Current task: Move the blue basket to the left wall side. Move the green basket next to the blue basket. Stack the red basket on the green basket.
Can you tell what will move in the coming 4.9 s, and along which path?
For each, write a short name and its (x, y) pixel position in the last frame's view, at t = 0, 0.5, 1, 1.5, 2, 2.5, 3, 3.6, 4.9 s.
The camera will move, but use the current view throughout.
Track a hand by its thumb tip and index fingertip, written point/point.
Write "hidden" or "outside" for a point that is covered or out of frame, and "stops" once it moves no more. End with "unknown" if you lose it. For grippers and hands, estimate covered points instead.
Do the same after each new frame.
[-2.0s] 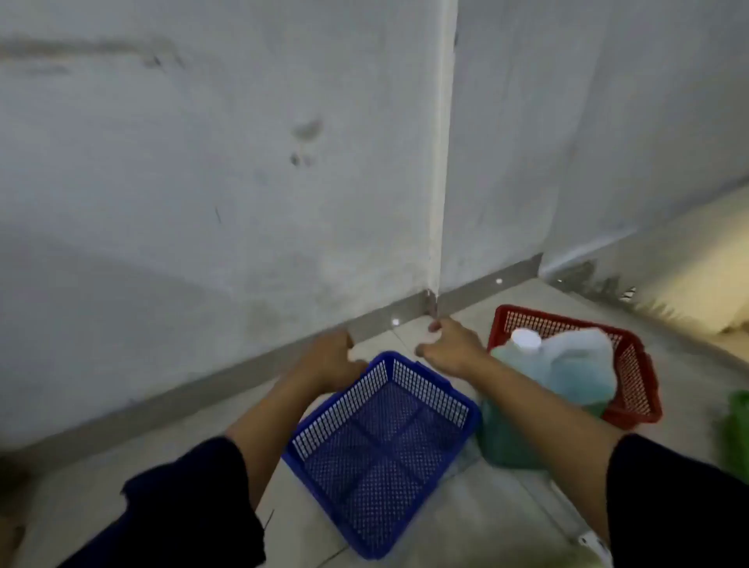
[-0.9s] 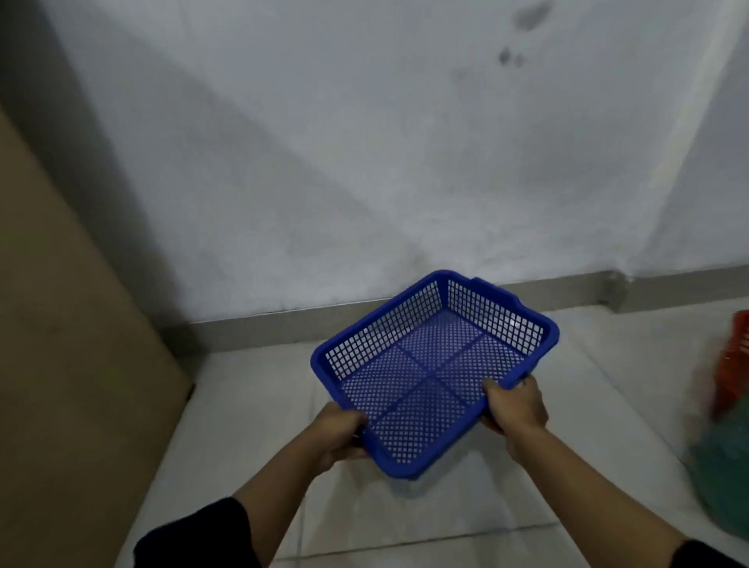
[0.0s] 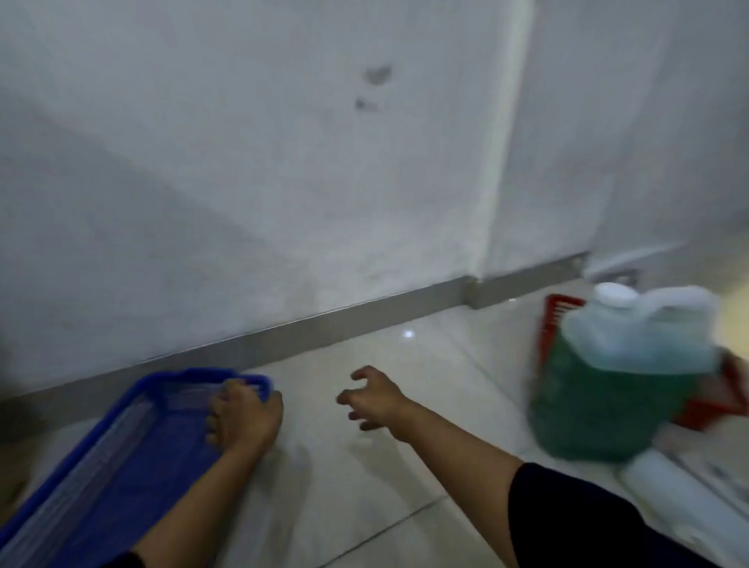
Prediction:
green plastic basket: outside outside outside outside outside (510, 198) (367, 365) (343, 384) (357, 379)
left hand: (273, 395)/(235, 394) (566, 351)/(546, 334) outside outside outside (473, 308)/(482, 273) (361, 400)/(363, 406) (370, 403)/(363, 375) (652, 388)/(650, 338)
right hand: (335, 398)/(347, 379) (659, 370)/(662, 365) outside outside outside (608, 305)/(589, 286) (460, 384)/(446, 370) (476, 404)/(451, 366) (675, 419)/(677, 382)

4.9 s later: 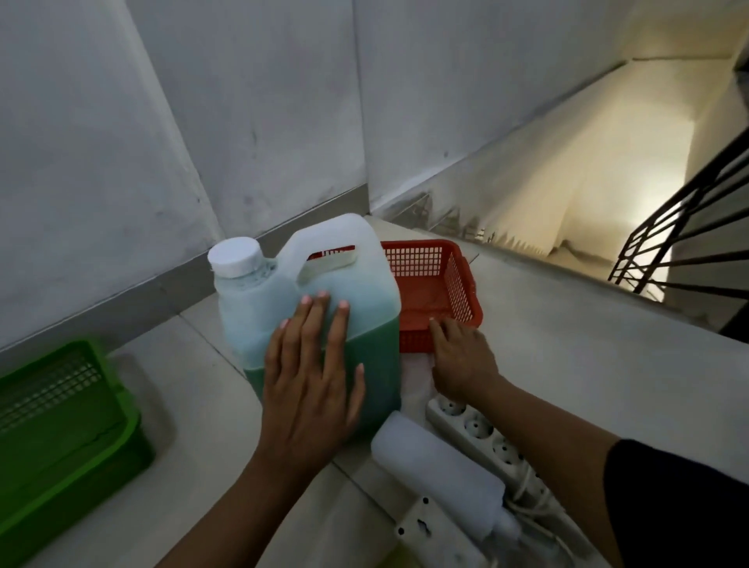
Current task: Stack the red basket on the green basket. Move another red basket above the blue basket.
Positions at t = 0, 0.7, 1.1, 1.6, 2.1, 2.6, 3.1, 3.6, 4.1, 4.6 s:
red plastic basket: (421, 293) (457, 222) outside outside outside outside outside stops
left hand: (357, 361)/(333, 299) (360, 357)/(336, 309) (254, 279)/(206, 170) outside outside outside (182, 462)/(186, 428) (652, 527)/(636, 461) outside outside
right hand: (433, 361)/(433, 317) (470, 291)/(476, 269) (382, 231)/(402, 177) outside (6, 506)/(17, 469) (49, 499)/(62, 440) (198, 489)/(220, 434) (645, 539)/(637, 453) outside outside

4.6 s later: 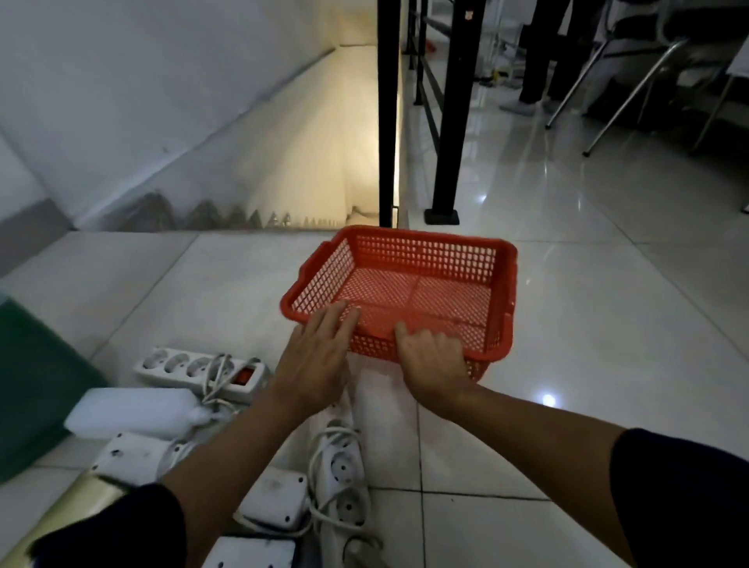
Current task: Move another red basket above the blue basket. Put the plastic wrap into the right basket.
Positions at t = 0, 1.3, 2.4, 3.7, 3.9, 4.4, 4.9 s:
yellowish plastic wrap roll: (58, 515) (58, 515) (58, 515) (58, 515) (58, 515) (58, 515) outside
right hand: (408, 339)/(401, 324) outside unknown

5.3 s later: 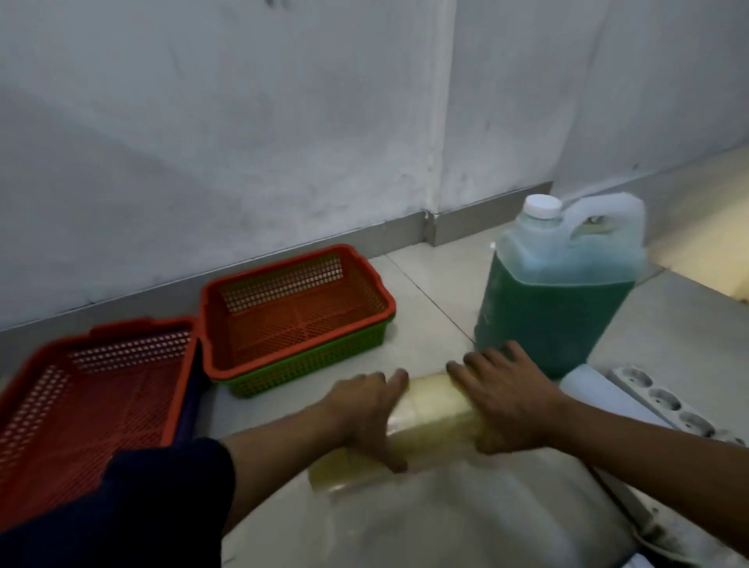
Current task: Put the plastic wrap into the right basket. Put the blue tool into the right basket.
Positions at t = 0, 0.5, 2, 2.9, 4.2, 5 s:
yellowish plastic wrap roll: (421, 422) (287, 306) (295, 336) stops
blue and white flat tool: outside outside outside outside (300, 276) (277, 302)
left hand: (406, 463)/(407, 375) (287, 346)/(281, 273) (502, 394)/(488, 351) outside (283, 269)/(273, 253) (266, 301)/(253, 303)
right hand: (469, 442)/(443, 360) (333, 321)/(320, 261) (550, 409)/(535, 367) outside/(642, 545) (352, 297)/(348, 261) (303, 305)/(308, 280)

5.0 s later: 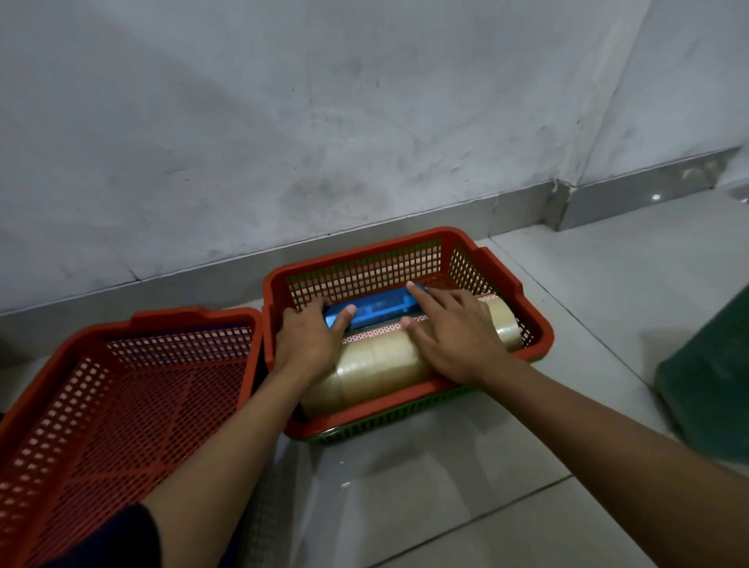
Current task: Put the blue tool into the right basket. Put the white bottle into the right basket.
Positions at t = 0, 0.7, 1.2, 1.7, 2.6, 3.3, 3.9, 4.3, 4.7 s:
blue and white flat tool: (374, 309) (345, 312) stops
white pump bottle: outside outside outside outside outside outside outside (480, 281) (378, 263)
left hand: (352, 301)/(330, 299) (617, 406)/(574, 336) outside outside outside outside outside (564, 290)/(503, 289) (375, 239)/(377, 270)
right hand: (406, 312)/(411, 274) (655, 427)/(638, 358) outside outside outside outside outside (530, 339)/(569, 243) (446, 323)/(430, 241)

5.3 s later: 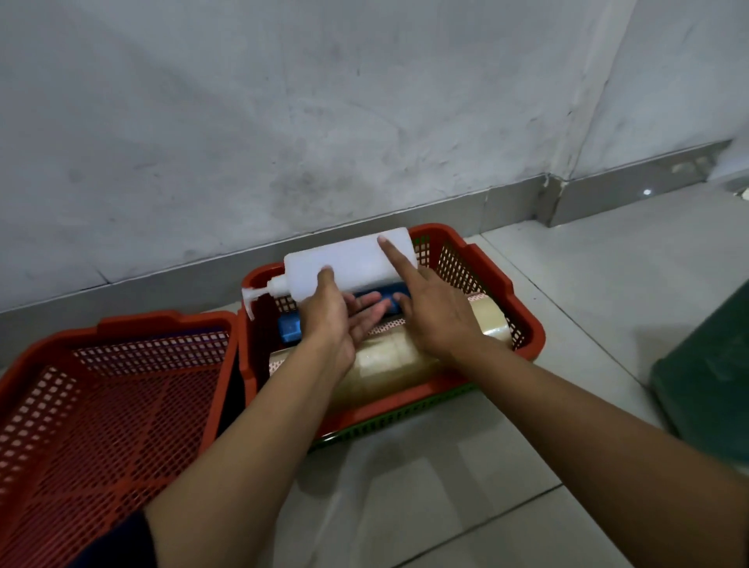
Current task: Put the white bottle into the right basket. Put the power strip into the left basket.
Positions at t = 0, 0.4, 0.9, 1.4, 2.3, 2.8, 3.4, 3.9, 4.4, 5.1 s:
white pump bottle: (349, 265) (357, 279) (362, 273) stops
white power strip with wrapped cord: outside outside outside outside outside (491, 554) (42, 498) (149, 481) (133, 513) hidden
left hand: (332, 264)/(356, 293) (343, 282)/(365, 299) (570, 314)/(552, 311) outside outside outside/(395, 473) (68, 564)/(14, 556) (193, 494)/(142, 506) (358, 446)/(309, 386) outside
right hand: (394, 286)/(384, 229) (396, 294)/(391, 272) (632, 389)/(616, 337) outside outside outside/(501, 446) (242, 507)/(184, 412) (236, 564)/(199, 462) outside/(361, 489) outside

